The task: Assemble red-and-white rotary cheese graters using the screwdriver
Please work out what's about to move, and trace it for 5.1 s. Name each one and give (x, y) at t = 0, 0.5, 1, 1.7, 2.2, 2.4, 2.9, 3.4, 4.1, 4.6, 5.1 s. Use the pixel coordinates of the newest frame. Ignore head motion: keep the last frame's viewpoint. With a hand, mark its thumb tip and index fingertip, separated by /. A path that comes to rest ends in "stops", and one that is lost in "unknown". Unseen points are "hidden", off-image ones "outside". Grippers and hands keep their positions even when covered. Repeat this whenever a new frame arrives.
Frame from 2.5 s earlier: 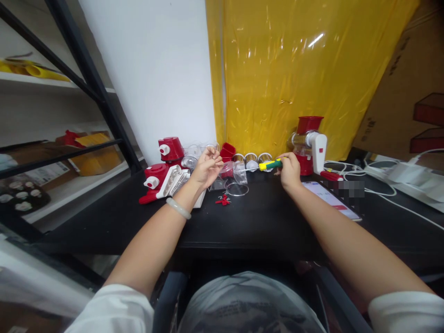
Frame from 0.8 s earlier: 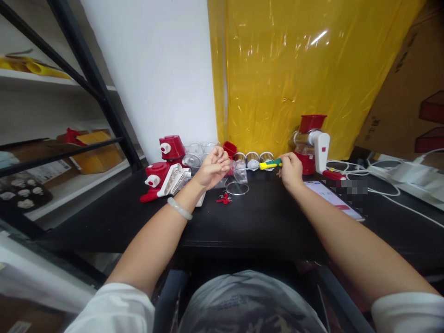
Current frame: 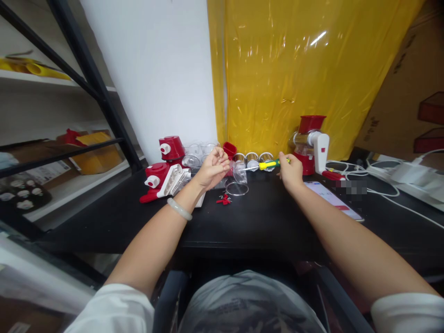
left hand: (230, 169)/(219, 158) (230, 169)/(219, 158) (225, 167)/(218, 157) (224, 158)/(223, 163) (229, 163)/(228, 165) (236, 175)/(232, 164) (237, 178)/(234, 162) (237, 176)/(234, 162) (236, 176)/(237, 167) stops

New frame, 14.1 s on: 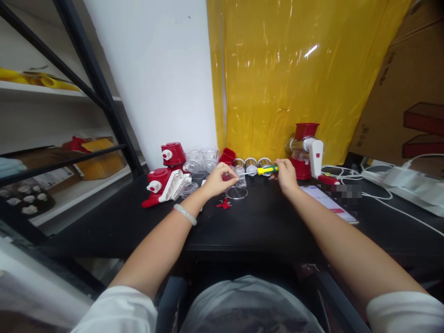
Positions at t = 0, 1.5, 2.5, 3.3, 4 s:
left hand: (238, 179)/(236, 179) (237, 176)/(234, 175) (235, 171)/(234, 174) (229, 174)/(228, 174) (228, 175)/(228, 175)

